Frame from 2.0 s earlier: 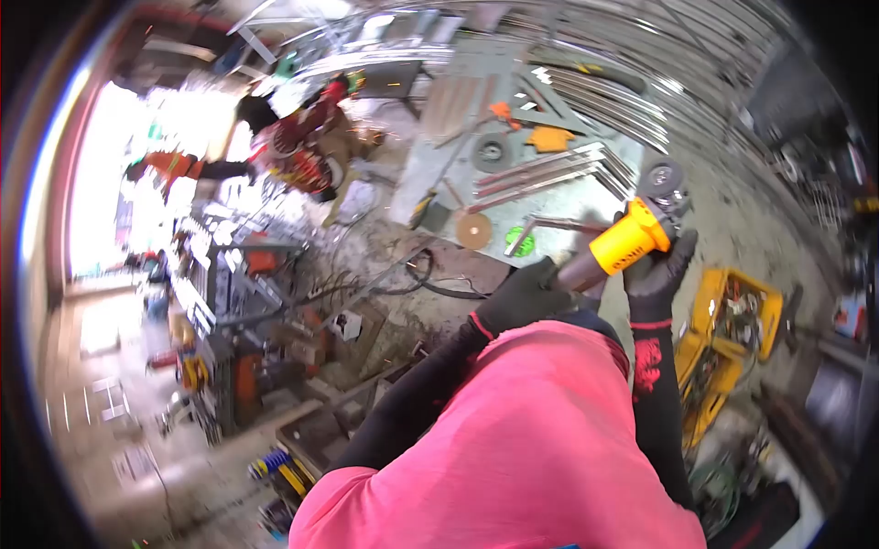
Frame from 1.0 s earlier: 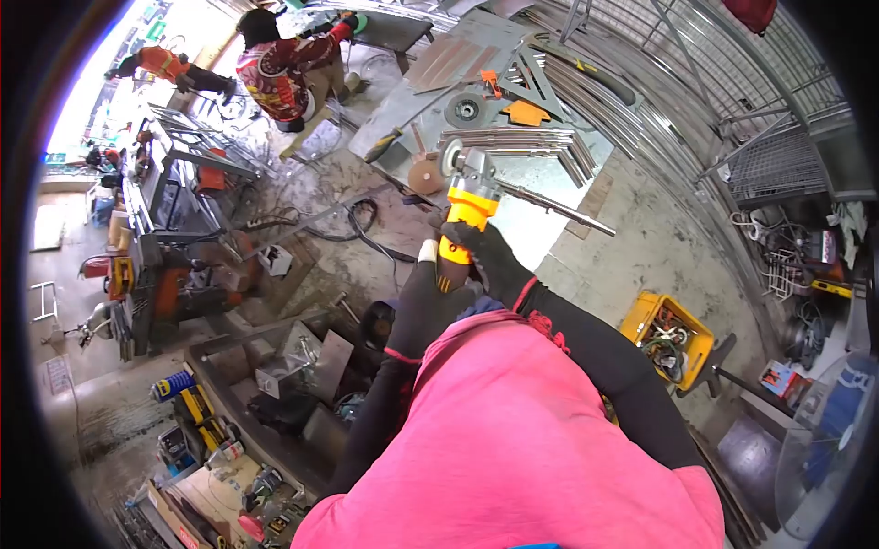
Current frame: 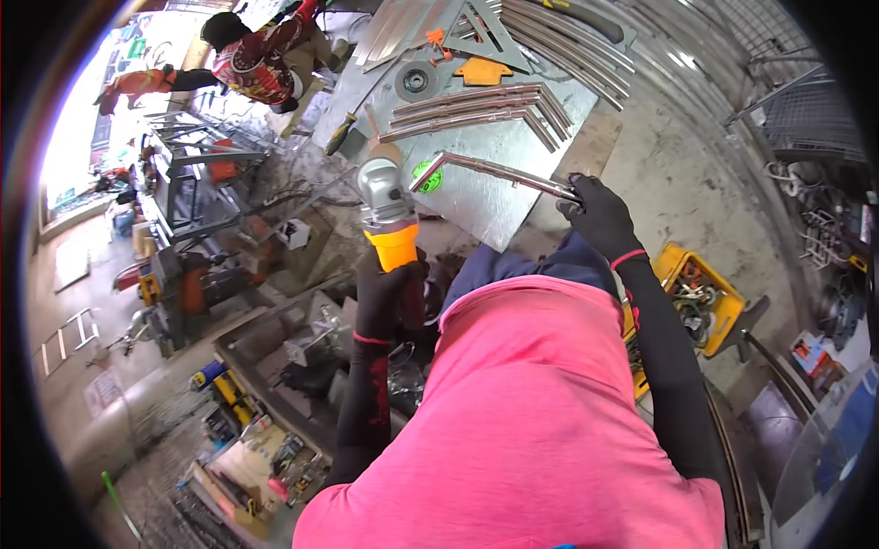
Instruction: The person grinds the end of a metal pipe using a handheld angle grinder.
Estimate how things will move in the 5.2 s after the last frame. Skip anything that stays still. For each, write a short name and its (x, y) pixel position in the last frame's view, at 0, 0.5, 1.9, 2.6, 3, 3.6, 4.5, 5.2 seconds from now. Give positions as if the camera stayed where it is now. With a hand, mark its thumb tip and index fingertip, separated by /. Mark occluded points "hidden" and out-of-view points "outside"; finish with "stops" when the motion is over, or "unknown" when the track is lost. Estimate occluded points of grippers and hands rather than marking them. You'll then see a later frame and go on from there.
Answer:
orange angle grinder: (394, 243) (445, 252) (465, 239) (467, 236) (466, 236) (463, 233) stops
bent steel pipe: (492, 170) (487, 173) (487, 190) stops
left hand: (415, 268)/(414, 251) (439, 273)/(428, 229) (442, 249)/(449, 219) (443, 245)/(455, 214) (440, 246)/(454, 214) (439, 244)/(454, 207) stops
right hand: (565, 204)/(573, 179) (565, 208)/(563, 179) (563, 221)/(561, 190) stops

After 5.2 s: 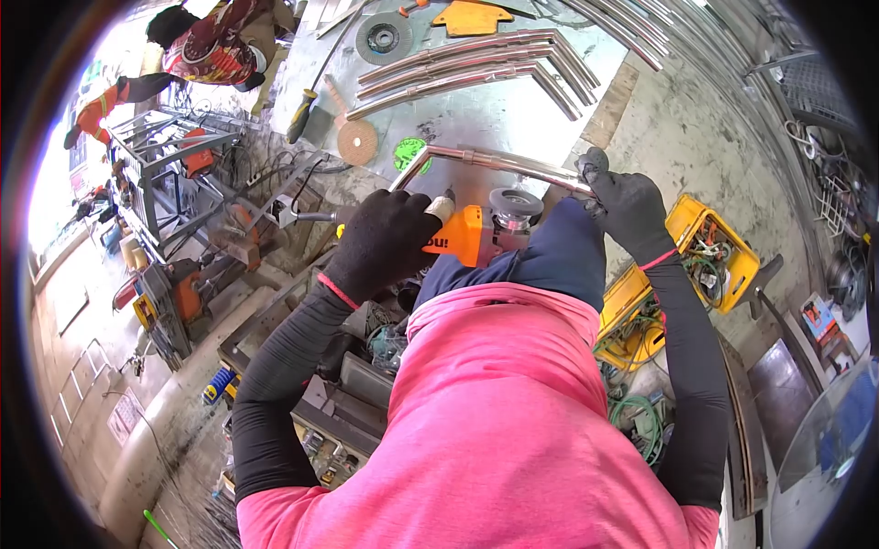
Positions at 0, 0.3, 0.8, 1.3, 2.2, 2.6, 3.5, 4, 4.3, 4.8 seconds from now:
left hand: (428, 250)/(444, 206) (433, 240)/(444, 206) (438, 237)/(446, 204) (437, 240)/(446, 203) (436, 239)/(445, 205) (441, 237)/(452, 204) (438, 240)/(442, 212) (437, 245)/(450, 202) (439, 241)/(448, 194) (436, 236)/(436, 218)
right hand: (587, 201)/(583, 165) (585, 198)/(581, 166) (588, 201)/(592, 180) (592, 203)/(593, 179) (594, 202)/(598, 182) (585, 196)/(578, 164) stops

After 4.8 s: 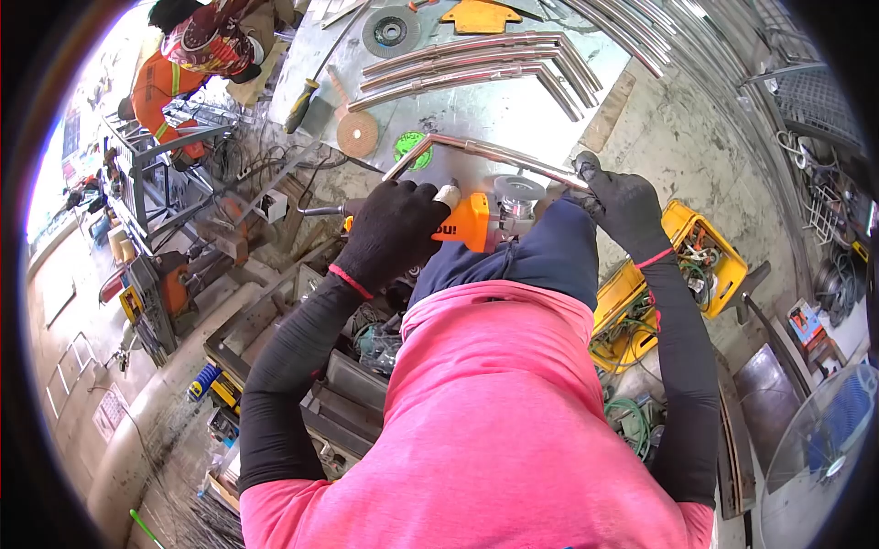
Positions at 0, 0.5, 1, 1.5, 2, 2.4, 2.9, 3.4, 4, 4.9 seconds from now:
orange angle grinder: (464, 221) (465, 220) (465, 218) (461, 225) (466, 211) (468, 207) stops
left hand: (436, 230)/(437, 211) (439, 235)/(449, 194) (439, 230)/(450, 189) (433, 241)/(449, 191) (442, 225)/(455, 178) (442, 222)/(451, 185) (438, 218)/(449, 181) (441, 216)/(444, 190) (440, 211)/(450, 179) (440, 212)/(456, 178)
right hand: (583, 198)/(583, 166) (571, 202)/(580, 190) (575, 201)/(580, 180) (581, 194)/(580, 193) stops

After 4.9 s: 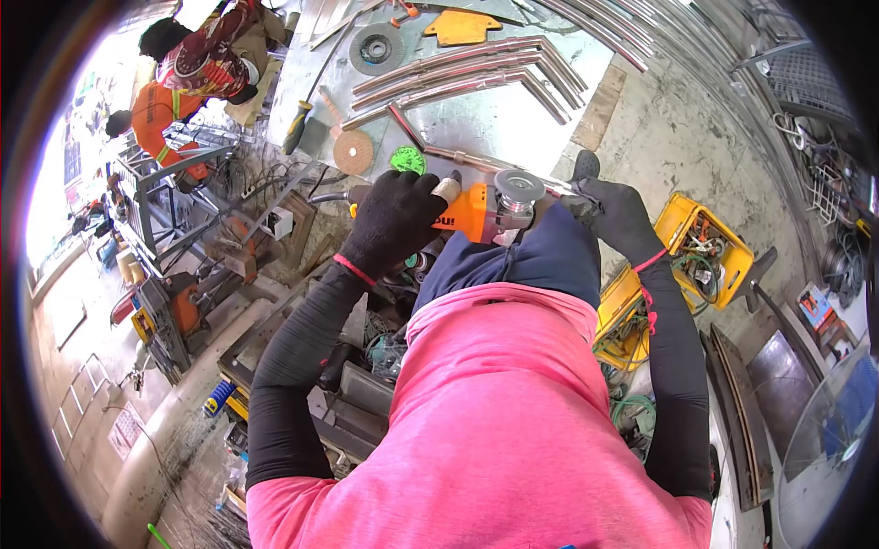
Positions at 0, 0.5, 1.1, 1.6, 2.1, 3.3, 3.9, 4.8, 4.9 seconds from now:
orange angle grinder: (463, 213) (460, 211) (456, 209) (457, 213) (453, 210) (456, 207) (432, 226) (467, 253) (470, 249)
bent steel pipe: (478, 162) (479, 162) (478, 161) (477, 162) (478, 160) (478, 163) (472, 156) (473, 143) (472, 142)
left hand: (438, 223)/(450, 188) (440, 221)/(440, 202) (432, 222)/(446, 185) (439, 225)/(448, 188) (432, 223)/(445, 181) (433, 218)/(447, 179) (442, 248)/(423, 195) (473, 275)/(450, 231) (474, 275)/(451, 229)
right hand: (570, 206)/(575, 190) (570, 206)/(576, 190) (571, 207)/(576, 190) (570, 205)/(577, 191) (568, 203)/(578, 195) (575, 207)/(577, 191) (559, 209)/(573, 196) (551, 226)/(561, 208) (552, 226)/(561, 208)

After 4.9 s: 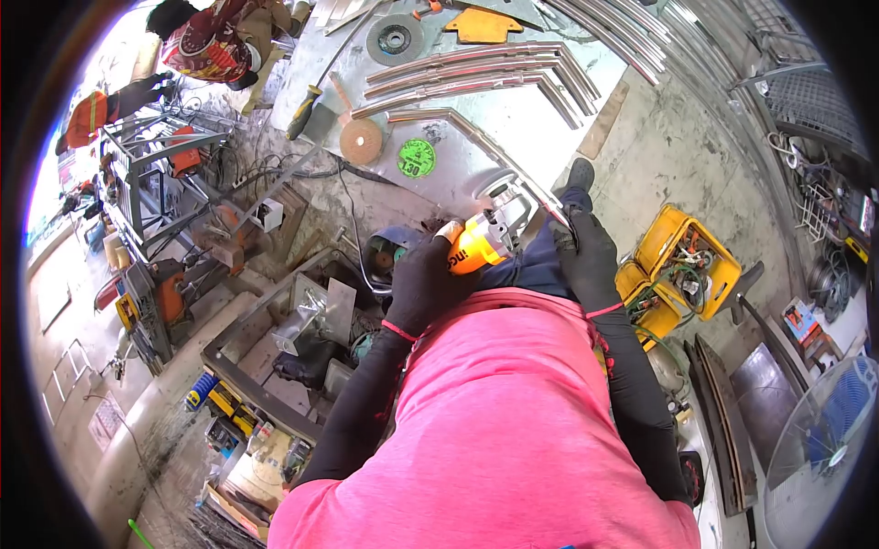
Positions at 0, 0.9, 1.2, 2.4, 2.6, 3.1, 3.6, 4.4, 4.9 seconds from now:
orange angle grinder: (474, 246) (468, 241) (461, 236) (454, 228) (456, 225) (460, 227) (460, 251) (470, 249) (439, 247)
left hand: (477, 272)/(456, 225) (476, 269)/(459, 222) (460, 263)/(453, 218) (457, 261)/(459, 227) (458, 256)/(461, 232) (462, 256)/(467, 235) (456, 267)/(449, 220) (465, 265)/(458, 223) (450, 266)/(425, 219)
right hand: (556, 227)/(565, 211) (557, 228)/(564, 211) (557, 229)/(564, 209) (560, 220)/(564, 212) (560, 220)/(562, 221) (550, 221)/(554, 220) (548, 225)/(554, 223) (553, 229)/(549, 222) (565, 224)/(550, 238)

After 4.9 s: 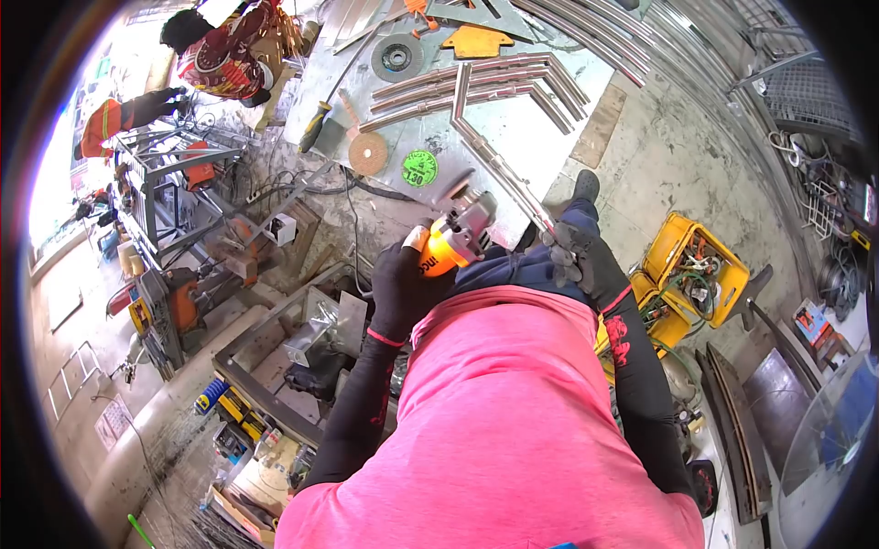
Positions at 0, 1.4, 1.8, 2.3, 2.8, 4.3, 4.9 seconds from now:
orange angle grinder: (442, 251) (456, 251) (462, 243) (466, 240) (459, 238) (467, 243) (466, 237)
bent steel pipe: (483, 152) (477, 185) stops
left hand: (453, 270)/(428, 224) (436, 262)/(446, 227) (443, 253)/(452, 221) (447, 253)/(458, 213) (445, 249)/(449, 216) (450, 254)/(457, 219) (450, 251)/(457, 213)
right hand: (563, 226)/(549, 241) (563, 226)/(570, 208) (573, 226)/(569, 209) (560, 224)/(565, 211) (559, 222)/(567, 221) (560, 223)/(565, 213) (560, 224)/(566, 213)

